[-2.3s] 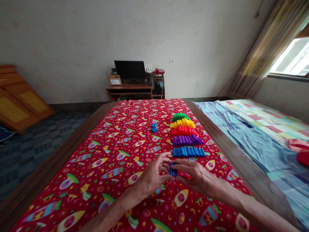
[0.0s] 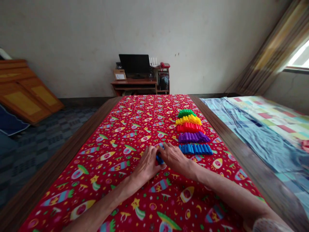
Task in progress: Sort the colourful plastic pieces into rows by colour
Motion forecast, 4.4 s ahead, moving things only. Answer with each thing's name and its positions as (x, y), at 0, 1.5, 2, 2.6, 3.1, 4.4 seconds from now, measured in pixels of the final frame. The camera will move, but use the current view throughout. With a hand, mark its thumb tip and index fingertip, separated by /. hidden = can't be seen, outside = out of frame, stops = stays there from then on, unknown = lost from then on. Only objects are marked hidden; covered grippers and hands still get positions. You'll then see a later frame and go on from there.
blue plastic piece: (161, 148) (201, 150) (206, 149) stops
blue plastic piece: (159, 159) (152, 150) (171, 166) (178, 175) (211, 149) (210, 150)
left hand: (161, 162)/(161, 153) (154, 154)/(155, 148) (172, 171)/(169, 152) (176, 174)/(175, 163) (163, 157)/(163, 148) (146, 162)/(153, 161)
right hand: (164, 156)/(159, 153) (199, 150)/(191, 144) (180, 173)/(175, 160) (182, 179)/(169, 168) (206, 151)/(199, 141) (148, 196)/(154, 190)

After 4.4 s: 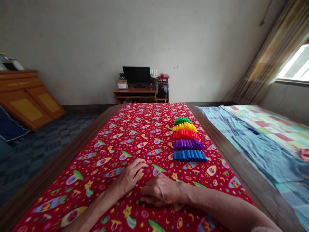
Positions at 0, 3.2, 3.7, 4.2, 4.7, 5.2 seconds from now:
bunch of colourful plastic pieces: (186, 139) (135, 148) (138, 145) (122, 148) (118, 154) (109, 157)
left hand: (141, 168)/(148, 168) (145, 175)/(143, 153) (164, 177)/(168, 169) (130, 165)/(133, 161) (161, 171)/(164, 161) (118, 158)/(121, 150)
right hand: (141, 203)/(147, 198) (131, 109)/(126, 116) (158, 129)/(154, 134) (142, 132)/(133, 132) (139, 119)/(140, 124) (119, 133)/(115, 139)

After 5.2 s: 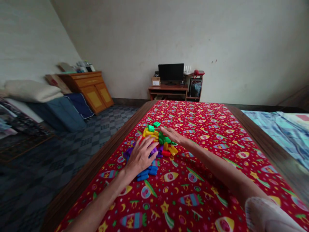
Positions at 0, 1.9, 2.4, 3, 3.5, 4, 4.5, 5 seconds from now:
bunch of colourful plastic pieces: (153, 148) (150, 154) (151, 154) (153, 156) (155, 156) (156, 155) (159, 158) (161, 157)
left hand: (156, 150)/(159, 143) (144, 125)/(144, 123) (151, 126)/(153, 126) (164, 125)/(165, 127) (152, 158)/(155, 151) (146, 152)/(146, 140) (165, 143)/(169, 136) (165, 136)/(164, 138)
right hand: (161, 127)/(154, 131) (159, 118)/(159, 123) (155, 122)/(156, 129) (199, 141)/(195, 137) (199, 141)/(195, 140) stops

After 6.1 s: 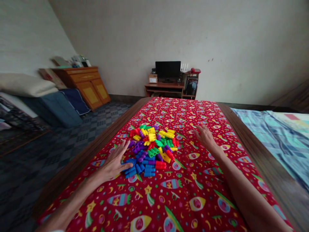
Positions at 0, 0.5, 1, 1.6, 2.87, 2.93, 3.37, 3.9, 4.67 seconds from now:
bunch of colourful plastic pieces: (150, 150) (160, 141) (162, 142) (169, 144) (175, 141) (175, 141) (177, 140) (177, 142) (181, 137)
left hand: (134, 162)/(129, 141) (165, 143)/(166, 132) (157, 127)/(158, 124) (138, 170)/(137, 146) (147, 141)/(139, 130) (152, 135)/(146, 127) (169, 118)/(173, 117) (180, 122)/(184, 122) (177, 140)/(175, 126)
right hand: (193, 131)/(192, 127) (196, 134)/(196, 130) (192, 136)/(189, 134) (198, 137)/(190, 133) (198, 138)/(190, 132) (198, 138)/(190, 132) (197, 135)/(192, 132) (197, 119)/(192, 123) (182, 146)/(182, 130)

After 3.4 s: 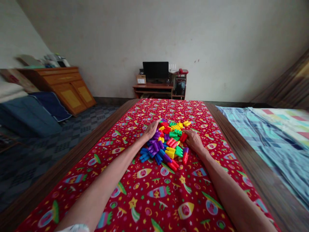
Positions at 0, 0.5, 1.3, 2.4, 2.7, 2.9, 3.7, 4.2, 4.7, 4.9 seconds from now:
yellow plastic piece: hidden hidden hidden hidden hidden (165, 145) (160, 171) stops
yellow plastic piece: hidden hidden (188, 133) (188, 133) (188, 133) (188, 133) (186, 133) (190, 122) stops
left hand: (157, 120)/(161, 119) (167, 124)/(172, 124) (164, 144)/(163, 129) (155, 145)/(158, 140) (158, 149)/(160, 146) (155, 144)/(154, 143) (152, 142)/(154, 132) (149, 141)/(153, 135) (149, 141)/(153, 138) (149, 142)/(154, 138)
right hand: (186, 136)/(181, 133) (184, 120)/(181, 124) (170, 150)/(170, 133) (161, 157)/(159, 155) (165, 150)/(161, 145) (168, 149)/(163, 143) (182, 135)/(180, 134) (190, 124)/(190, 122) (189, 118)/(190, 117) (188, 123)/(189, 118)

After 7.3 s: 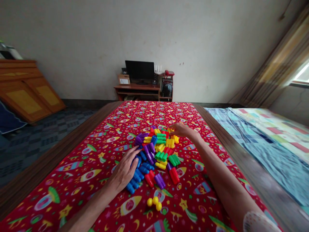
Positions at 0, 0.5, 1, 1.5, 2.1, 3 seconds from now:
yellow plastic piece: (171, 131) (188, 122) (191, 125) (188, 125) stops
yellow plastic piece: (176, 139) (176, 139) (176, 139) (176, 139) (177, 139) (190, 129)
right hand: (171, 133)/(169, 131) (189, 126)/(183, 120) (191, 127)/(190, 124) (189, 126)/(184, 120) (182, 141)/(174, 137) (191, 132)/(187, 127)

